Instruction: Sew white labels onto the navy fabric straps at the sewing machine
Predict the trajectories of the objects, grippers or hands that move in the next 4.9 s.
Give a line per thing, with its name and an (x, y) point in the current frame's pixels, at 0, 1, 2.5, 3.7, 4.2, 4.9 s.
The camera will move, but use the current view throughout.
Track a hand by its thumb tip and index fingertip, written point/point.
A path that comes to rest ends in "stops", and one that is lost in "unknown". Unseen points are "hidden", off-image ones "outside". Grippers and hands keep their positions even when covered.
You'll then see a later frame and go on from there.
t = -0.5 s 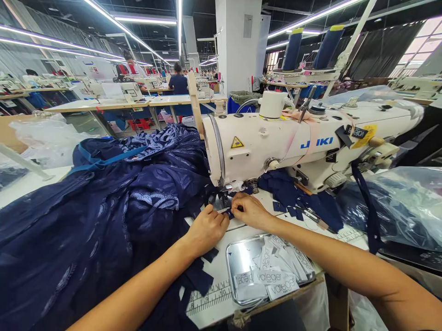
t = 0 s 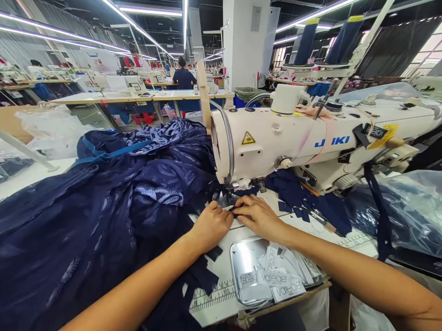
navy fabric strap: (232, 211) (232, 201) (223, 200) (227, 200) (226, 199) (230, 197)
left hand: (228, 217)/(226, 222) (229, 214)/(235, 215) (208, 204)/(222, 198) (213, 206)/(224, 202) (220, 211)/(221, 210) (220, 213)/(232, 205)
right hand: (238, 217)/(232, 216) (246, 202)/(233, 200) (238, 212)/(232, 203) stops

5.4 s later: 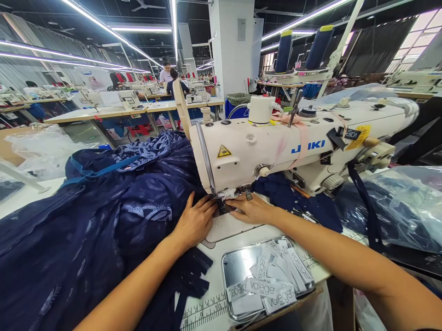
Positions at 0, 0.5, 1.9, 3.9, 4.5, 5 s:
navy fabric strap: (222, 206) (224, 206) (222, 207) (214, 206) (179, 209) hidden
left hand: (211, 215)/(219, 208) (210, 210)/(212, 204) (215, 204)/(216, 202) (208, 203)/(212, 204) (168, 229)/(177, 226) (164, 254)/(165, 258)
right hand: (231, 213)/(225, 203) (241, 216)/(238, 213) (232, 216)/(231, 219) (230, 194)/(224, 194) (227, 235)/(225, 238) (171, 219)/(176, 204)

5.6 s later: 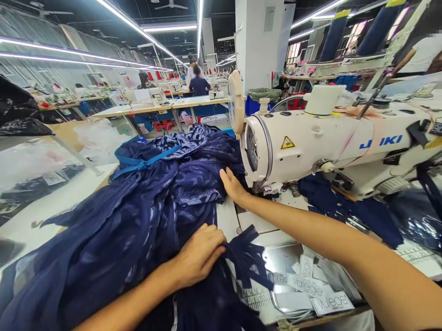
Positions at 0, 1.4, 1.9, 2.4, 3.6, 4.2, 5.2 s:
navy fabric strap: hidden (258, 214) (274, 224) (267, 222) (266, 223) (262, 226) (277, 254)
white label: hidden hidden hidden hidden (287, 236) (266, 218) (289, 223)
left hand: (223, 249)/(225, 253) (262, 221)/(259, 221) (275, 221)/(279, 222) (274, 227)/(271, 227) (276, 225)/(268, 227) (276, 227)/(270, 228) (286, 229)/(282, 227)
right hand: (221, 170)/(226, 167) (319, 236)/(316, 240) (304, 273)/(298, 267) (299, 278)/(294, 273) (297, 229)/(296, 227) (269, 215)/(272, 216) (302, 218)/(299, 216)

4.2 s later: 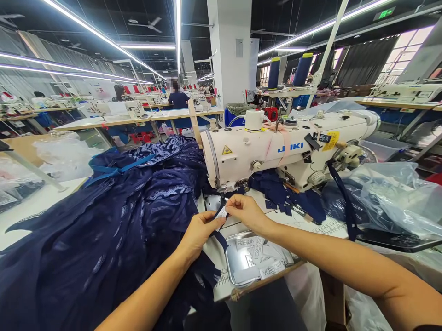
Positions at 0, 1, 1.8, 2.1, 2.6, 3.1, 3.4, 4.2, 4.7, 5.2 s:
navy fabric strap: (218, 219) (227, 238) (225, 244) (224, 245) (225, 247) (225, 249) (224, 248) (225, 245) (227, 244) (223, 209)
white label: (222, 212) (237, 213) (237, 218) (237, 219) (235, 219) (236, 218) (236, 216) (237, 214) (248, 204) (238, 218)
left hand: (227, 217)/(226, 221) (233, 218)/(233, 218) (233, 221)/(235, 220) (231, 224)/(237, 219) (237, 221)/(241, 220) (235, 225)/(238, 215) (234, 222)/(239, 218) (231, 220)/(234, 220) (231, 233)/(233, 236) (227, 213)/(222, 220)
right hand: (225, 210)/(227, 210) (245, 208)/(246, 207) (242, 213)/(242, 214) (243, 214)/(242, 217) (241, 217)/(240, 222) (243, 212)/(244, 213) (242, 210)/(244, 212) (244, 208)/(246, 211) (256, 198)/(260, 205) (244, 208)/(247, 212)

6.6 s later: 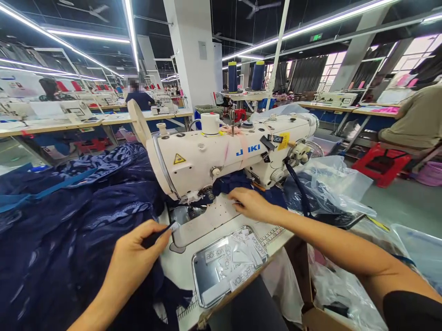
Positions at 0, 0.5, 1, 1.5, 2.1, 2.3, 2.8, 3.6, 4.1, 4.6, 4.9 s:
navy fabric strap: (157, 234) (196, 223) (198, 224) (194, 227) (194, 226) (195, 226) (192, 225) (196, 217) (195, 214) (193, 212) (185, 220)
white label: (174, 226) (184, 228) (192, 230) hidden hidden hidden hidden hidden hidden hidden hidden
left hand: (176, 229)/(176, 232) (193, 227)/(193, 232) (188, 238)/(185, 244) (188, 236)/(187, 241) (191, 232)/(191, 236) (191, 233)/(190, 236) (188, 243)/(189, 243) (197, 229)/(199, 229) (198, 225)/(198, 225) (190, 228)/(198, 219) (163, 227)/(178, 215)
right hand: (234, 208)/(227, 204) (244, 195)/(243, 197) (199, 228)/(201, 223) (200, 220)/(202, 224) (198, 221)/(199, 225) (199, 225)/(194, 227) (203, 227)/(196, 227) (206, 213)/(196, 215) (205, 212)/(195, 212) (204, 212)/(194, 209) (201, 227)/(196, 216)

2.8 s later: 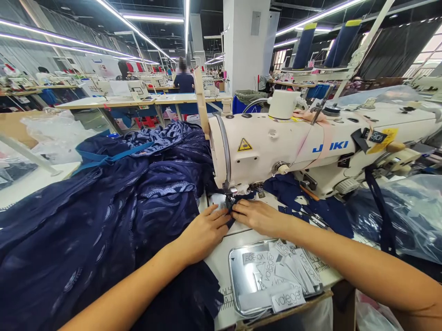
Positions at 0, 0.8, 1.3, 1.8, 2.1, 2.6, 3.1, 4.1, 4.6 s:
navy fabric strap: (230, 213) (234, 207) (233, 203) (231, 201) (223, 207) (229, 204) stops
left hand: (225, 231)/(226, 232) (235, 219)/(235, 219) (236, 215)/(236, 215) (229, 217)/(237, 210) (202, 208)/(216, 200) (221, 219)/(230, 208) (218, 218)/(231, 211) (213, 213)/(228, 206) (214, 207)/(215, 204)
right hand: (240, 219)/(232, 217) (245, 206)/(233, 204) (243, 203)/(232, 200) (243, 203)/(232, 198) (239, 219)/(234, 205) (238, 215)/(230, 205) (241, 214)/(233, 209) (237, 217)/(231, 204) (236, 206)/(238, 196)

